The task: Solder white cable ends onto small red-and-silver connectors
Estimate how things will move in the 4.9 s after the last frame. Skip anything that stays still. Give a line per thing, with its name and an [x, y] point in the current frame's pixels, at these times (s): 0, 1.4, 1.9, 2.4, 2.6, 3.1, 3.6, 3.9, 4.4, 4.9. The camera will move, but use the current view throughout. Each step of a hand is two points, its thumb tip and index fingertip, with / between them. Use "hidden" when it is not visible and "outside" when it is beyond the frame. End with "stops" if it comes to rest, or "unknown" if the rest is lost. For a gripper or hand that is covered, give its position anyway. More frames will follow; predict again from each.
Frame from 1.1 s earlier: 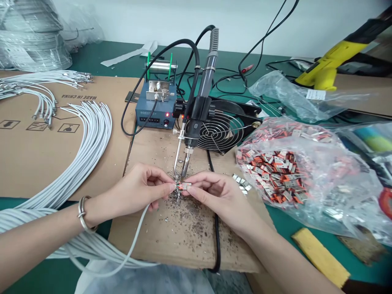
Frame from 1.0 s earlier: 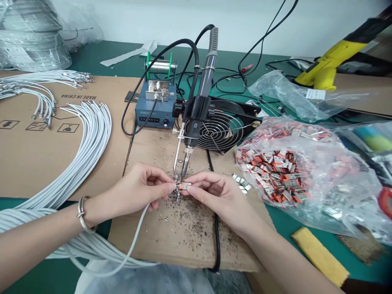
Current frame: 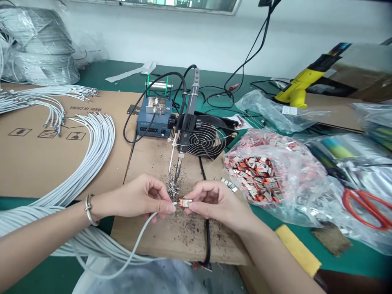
white cable: hidden hidden [36, 169] hidden outside outside outside outside outside outside
left hand: [179, 211]/[169, 211] [51, 182]/[62, 185] [38, 181]/[53, 192] unknown

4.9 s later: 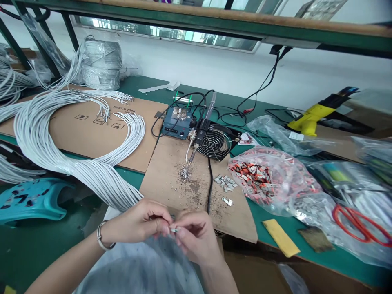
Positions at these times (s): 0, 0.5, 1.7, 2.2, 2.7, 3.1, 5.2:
white cable: [172, 229] [174, 220] [145, 212] [177, 218] [174, 213] [176, 214] [150, 219]
red-handled scissors: [356, 223] [356, 223] [356, 223] [356, 223] [356, 223] [356, 223] [195, 235]
left hand: [174, 226]/[169, 238] [173, 222]/[168, 234] [154, 213]/[158, 223] [170, 219]/[176, 224] [171, 212]/[175, 223] [173, 214]/[178, 222] [143, 218]/[159, 213]
right hand: [175, 227]/[170, 229] [174, 220]/[171, 221] [189, 218]/[187, 211] [180, 218]/[183, 225] [176, 211]/[178, 219] [177, 214]/[181, 221] [191, 246]/[184, 231]

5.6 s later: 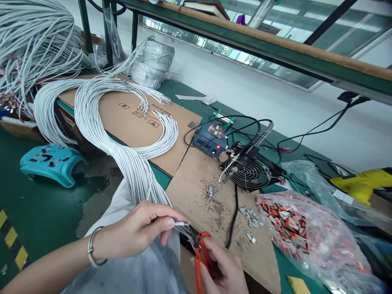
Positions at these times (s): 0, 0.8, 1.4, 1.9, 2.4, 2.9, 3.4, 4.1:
white cable: [179, 224] [178, 227] [179, 228] [181, 226] [186, 218] [189, 221] stops
red-handled scissors: [200, 249] [197, 252] [199, 252] [203, 252] [206, 252] [208, 252] stops
left hand: [175, 218]/[190, 224] [174, 221]/[187, 230] [176, 222]/[188, 229] [180, 220]/[192, 229] [183, 213]/[194, 221] [186, 215]/[197, 223] [190, 216]/[198, 226] [190, 217]/[199, 227]

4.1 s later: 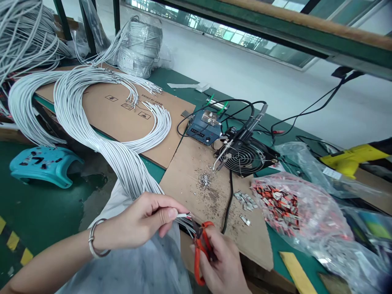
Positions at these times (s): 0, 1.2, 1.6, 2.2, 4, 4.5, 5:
white cable: [181, 216] [184, 212] [181, 204] [196, 207] hidden hidden [188, 181]
red-handled scissors: [202, 243] hidden hidden [199, 243] [377, 284] stops
left hand: [180, 209]/[191, 218] [181, 209]/[191, 217] [181, 201]/[187, 205] [195, 203]/[204, 206] unknown

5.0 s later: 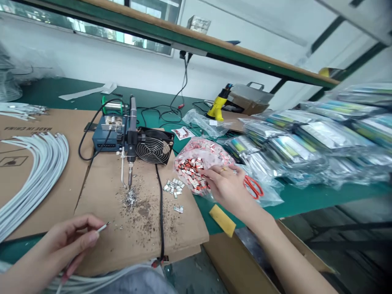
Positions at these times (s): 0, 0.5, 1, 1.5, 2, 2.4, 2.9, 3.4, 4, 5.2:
white cable: [98, 231] [73, 256] [84, 242] [88, 235] [87, 234] [88, 236] [88, 238] [88, 235] [89, 233] [86, 236]
red-and-silver connector: [200, 172] [149, 211] [134, 194] stops
left hand: [102, 229]/[105, 235] [123, 207]/[121, 217] [124, 194]/[127, 200] [127, 194]/[128, 203] [127, 190]/[125, 201] [127, 192]/[130, 199] [126, 193]/[130, 200] [127, 191]/[128, 201] stops
right hand: [211, 178]/[201, 177] [153, 210]/[147, 211] [131, 195]/[137, 194] [131, 193]/[134, 192] stops

